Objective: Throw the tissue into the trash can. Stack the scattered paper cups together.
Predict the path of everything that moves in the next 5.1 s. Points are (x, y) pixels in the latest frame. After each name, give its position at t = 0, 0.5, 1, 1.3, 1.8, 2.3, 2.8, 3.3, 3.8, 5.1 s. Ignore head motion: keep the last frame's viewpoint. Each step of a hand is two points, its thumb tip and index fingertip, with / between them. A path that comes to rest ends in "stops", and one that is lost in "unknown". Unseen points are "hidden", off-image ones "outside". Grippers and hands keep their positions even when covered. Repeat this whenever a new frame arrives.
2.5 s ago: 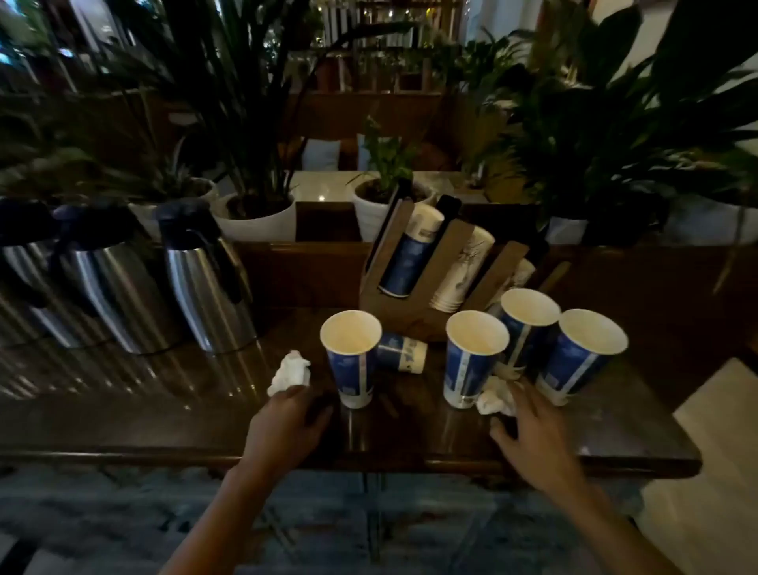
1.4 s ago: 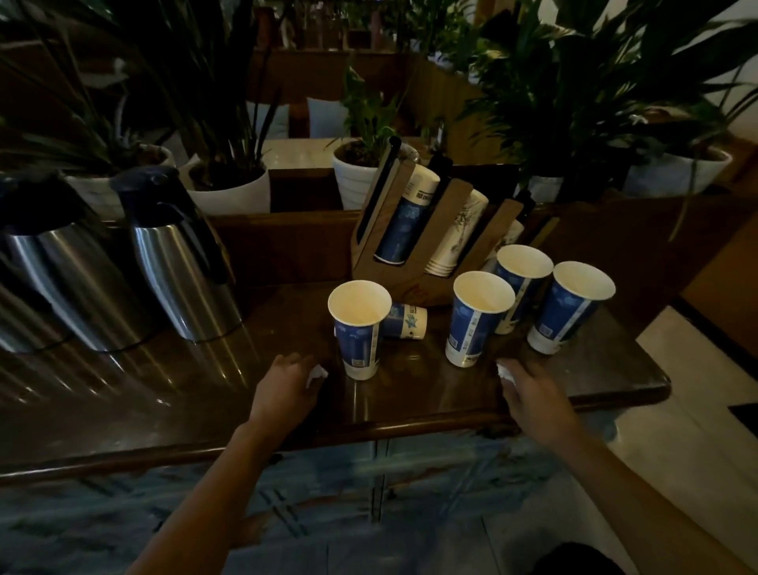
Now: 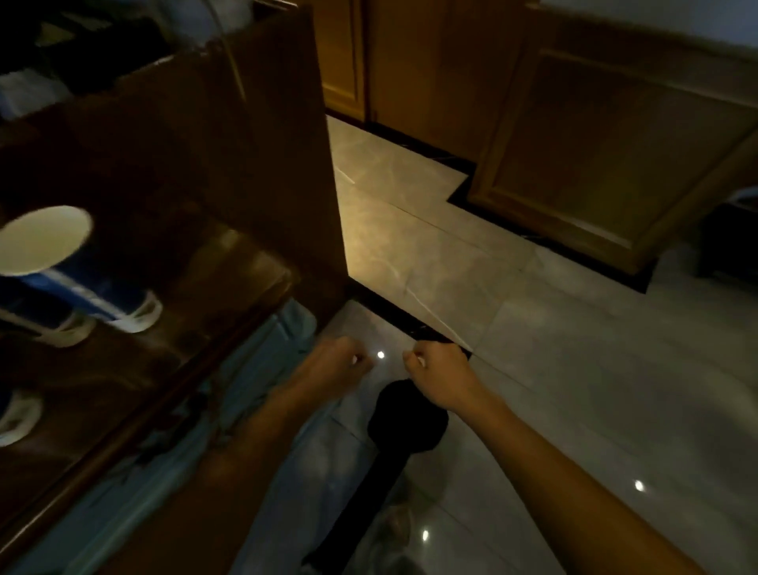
crumpled white tissue: (420, 360) (459, 375) (441, 407) (430, 423) (426, 424) hidden hidden hidden hidden hidden
left hand: (370, 357)/(355, 373) (423, 360)/(408, 363) (415, 384)/(400, 388) (413, 405)/(400, 406) (409, 414)/(407, 413) (417, 405)/(423, 398) (415, 398)/(418, 393) (404, 381)/(402, 374) (368, 342)/(360, 329) outside
right hand: (408, 351)/(420, 374) (450, 368)/(462, 386) (438, 404)/(444, 416) (428, 422)/(433, 430) (423, 423)/(427, 424) (425, 413)/(435, 405) (429, 412)/(435, 409) (428, 384)/(435, 380) (390, 341)/(393, 326) (44, 444)/(62, 382)

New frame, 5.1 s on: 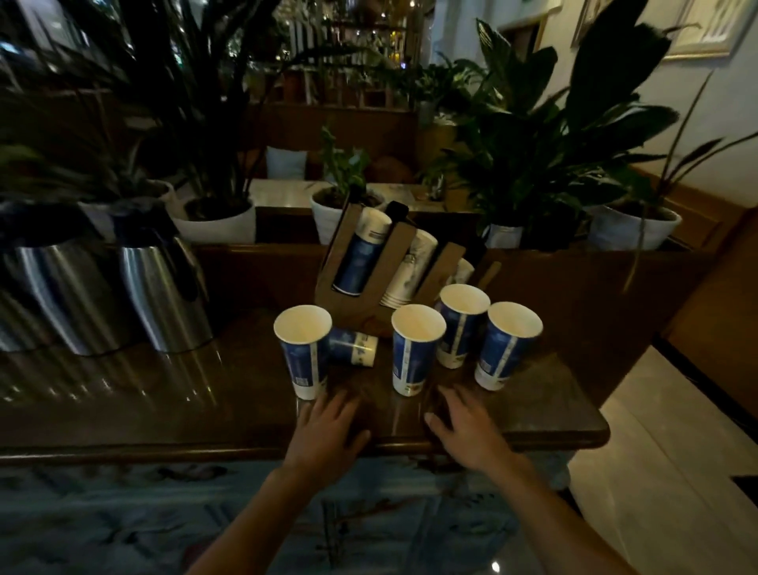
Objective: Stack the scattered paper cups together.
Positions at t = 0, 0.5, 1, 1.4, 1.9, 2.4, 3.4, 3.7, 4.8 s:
blue and white paper cup: (306, 351) (306, 351) (306, 351) (315, 365) (306, 379) (321, 379) (342, 394) (339, 397) (339, 401)
blue and white paper cup: (352, 347) (352, 347) (352, 347) (341, 343) (329, 339) (323, 260) (300, 318) (298, 323) (292, 328)
left hand: (368, 429)/(360, 392) (379, 430)/(359, 391) (366, 437)/(355, 414) (326, 377)/(279, 336) (286, 363)/(257, 322) (278, 371)/(256, 324) (307, 372)/(301, 329) (305, 368)/(301, 327) (321, 370)/(299, 323)
right hand: (426, 412)/(441, 384) (417, 409)/(430, 403) (402, 427)/(410, 411) (338, 363)/(335, 318) (316, 359)/(328, 311) (300, 260)/(327, 230) (289, 335)/(300, 295) (291, 336)/(299, 299) (251, 317)/(268, 284)

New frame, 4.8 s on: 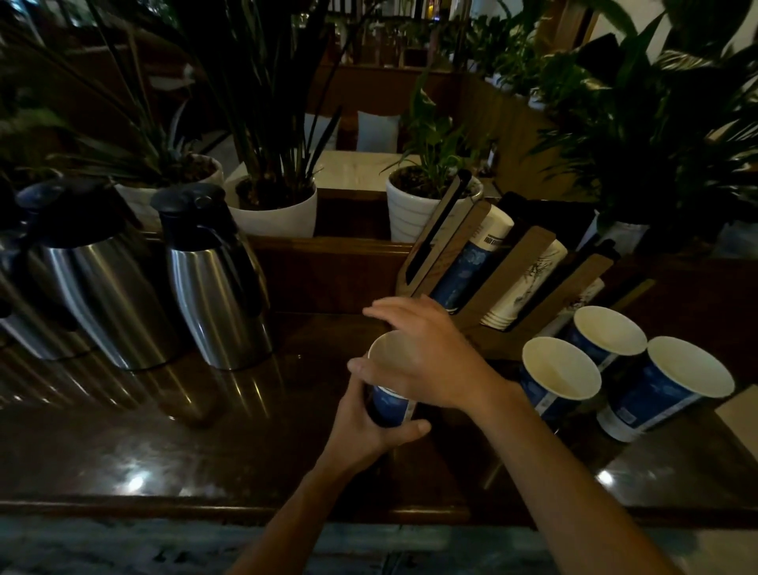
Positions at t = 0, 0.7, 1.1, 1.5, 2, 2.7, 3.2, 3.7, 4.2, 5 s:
blue and white paper cup: (392, 407) (389, 419) (388, 421) (389, 414) (390, 404) (427, 403) (428, 404) (427, 405) (428, 403) (418, 408)
blue and white paper cup: (386, 362) (377, 372) (372, 377) (375, 370) (383, 364) (429, 365) (430, 365) (431, 365) (431, 383) hidden
blue and white paper cup: (554, 382) (554, 382) (554, 382) (554, 382) (554, 382) (554, 382) (545, 382) (545, 276) (459, 329) (417, 361)
left hand: (427, 422)/(392, 353) (428, 414)/(406, 361) (425, 414)/(405, 368) (408, 395)/(403, 359) (435, 417)/(398, 362) (473, 423)/(419, 360) (474, 428)/(421, 361) (464, 426)/(425, 363) (461, 423)/(428, 365) (459, 417)/(432, 367)
right hand: (352, 362)/(361, 307) (339, 375)/(355, 381) (342, 383)/(344, 361) (357, 364)/(357, 339) (370, 354)/(368, 316) (498, 382)/(508, 318) (524, 344)/(537, 323) (537, 192)/(526, 182) (427, 273)/(418, 251) (395, 357)/(391, 331)

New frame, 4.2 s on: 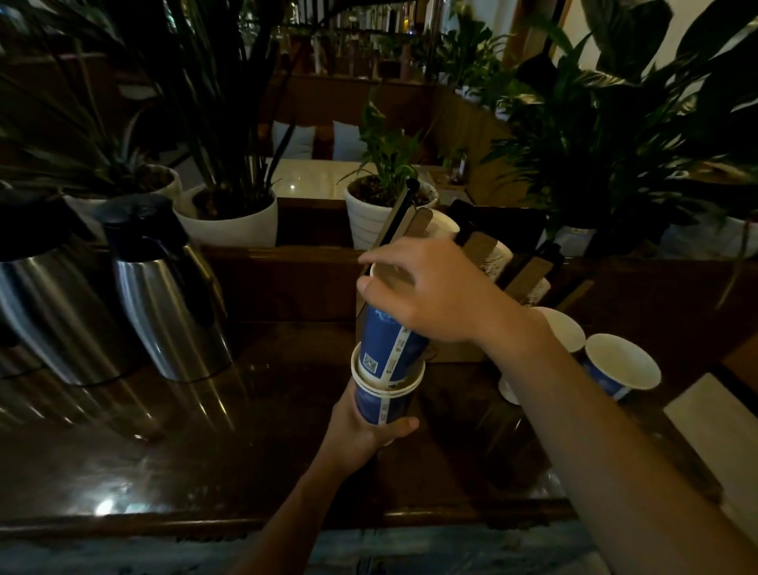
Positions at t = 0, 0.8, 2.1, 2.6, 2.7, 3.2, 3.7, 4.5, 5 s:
blue and white paper cup: (384, 407) (375, 412) (370, 413) (365, 413) (364, 412) (366, 414) (371, 415) (456, 408) (457, 408)
blue and white paper cup: (387, 387) hidden hidden hidden hidden hidden hidden (459, 388) (462, 388)
blue and white paper cup: (393, 332) (368, 363) (355, 363) (355, 364) (353, 365) (356, 365) (359, 364) (474, 363) (476, 364)
blue and white paper cup: (552, 338) (552, 338) (552, 338) (552, 338) (552, 338) (552, 338) (552, 338) (552, 338) (537, 358)
left hand: (414, 424)/(384, 369) (413, 419)/(388, 371) (412, 410)/(388, 364) (399, 399)/(383, 367) (401, 399)/(384, 360) (406, 416)/(392, 364) (413, 419)/(381, 374) (492, 432)/(455, 369) (495, 431)/(454, 369)
right hand: (362, 278)/(360, 258) (341, 362)/(342, 337) (343, 368)/(330, 346) (353, 372)/(339, 342) (352, 370)/(337, 342) (341, 370)/(351, 368) (325, 361)/(338, 346) (528, 318)/(530, 286) (522, 363)/(508, 302)

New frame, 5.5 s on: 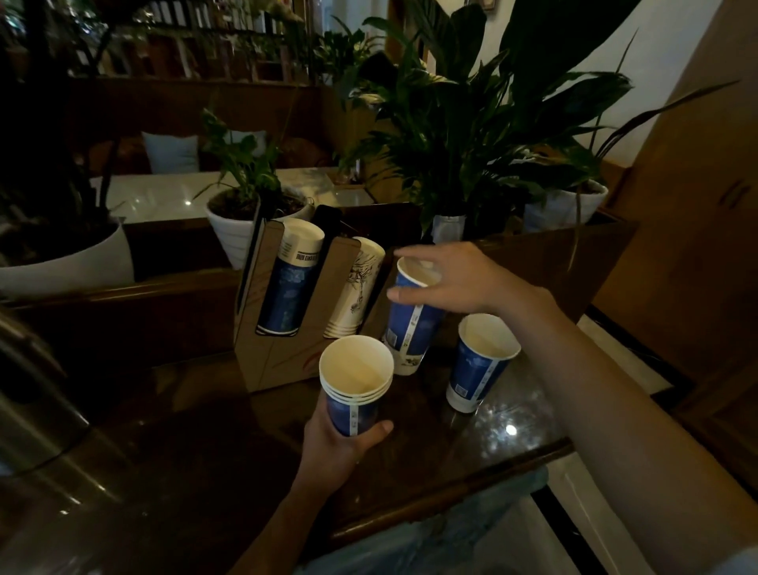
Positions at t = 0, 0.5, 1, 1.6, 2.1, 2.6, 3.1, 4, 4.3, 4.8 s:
blue and white paper cup: (356, 369) (358, 373) (358, 390) (351, 395) hidden hidden hidden hidden hidden hidden
blue and white paper cup: (413, 318) (386, 283) (355, 338) (347, 363) (343, 373) (332, 378) stops
left hand: (391, 432)/(345, 375) (390, 431)/(346, 377) (392, 431)/(350, 375) (390, 428)/(350, 380) (386, 428)/(352, 385) (391, 424)/(364, 383) (385, 424)/(357, 389) (386, 422)/(353, 383) stops
right hand: (390, 290)/(394, 249) (369, 230)/(369, 190) (325, 314)/(322, 265) (316, 374)/(316, 325) (316, 389)/(318, 339) (293, 396)/(296, 376) (306, 379)/(320, 386) (306, 377)/(322, 381) (305, 382)/(324, 382) (293, 374)/(295, 376)

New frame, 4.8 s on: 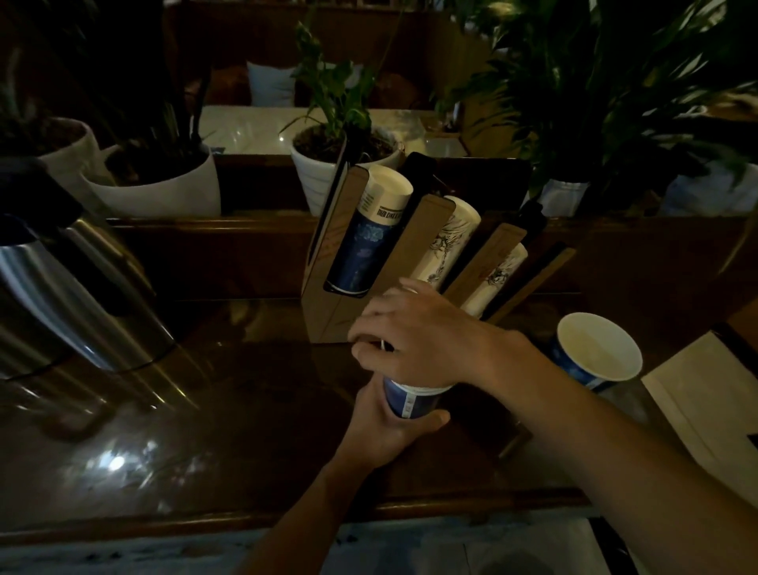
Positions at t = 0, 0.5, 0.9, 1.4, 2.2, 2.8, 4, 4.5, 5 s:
blue and white paper cup: (411, 402) (401, 403) (400, 401) (426, 403) (465, 387) stops
blue and white paper cup: hidden hidden hidden (426, 386) (468, 370) (472, 368) (481, 372) (474, 373) hidden
blue and white paper cup: hidden hidden hidden (426, 380) (470, 364) (475, 363) (484, 367) (474, 366) hidden
blue and white paper cup: (391, 352) (389, 351) (390, 347) (428, 349) (477, 338) (484, 335) (487, 358) (473, 359) hidden
blue and white paper cup: (592, 354) (592, 354) (592, 354) (592, 354) (592, 354) (597, 370) (527, 315) (496, 323) (481, 331)
left hand: (442, 413)/(415, 359) (442, 403)/(411, 349) (444, 397)/(417, 350) (464, 419)/(428, 369) (504, 418)/(471, 352) (499, 417)/(472, 349) (513, 419)/(476, 343) (507, 416)/(474, 350) (504, 414)/(469, 348)
right hand: (354, 346)/(356, 343) (387, 353)/(369, 329) (382, 355)/(372, 330) (456, 335)/(448, 306) (542, 357)/(550, 298) (575, 307)/(575, 285) (483, 262)/(486, 221) (457, 309)/(467, 269) (453, 321)/(467, 289)

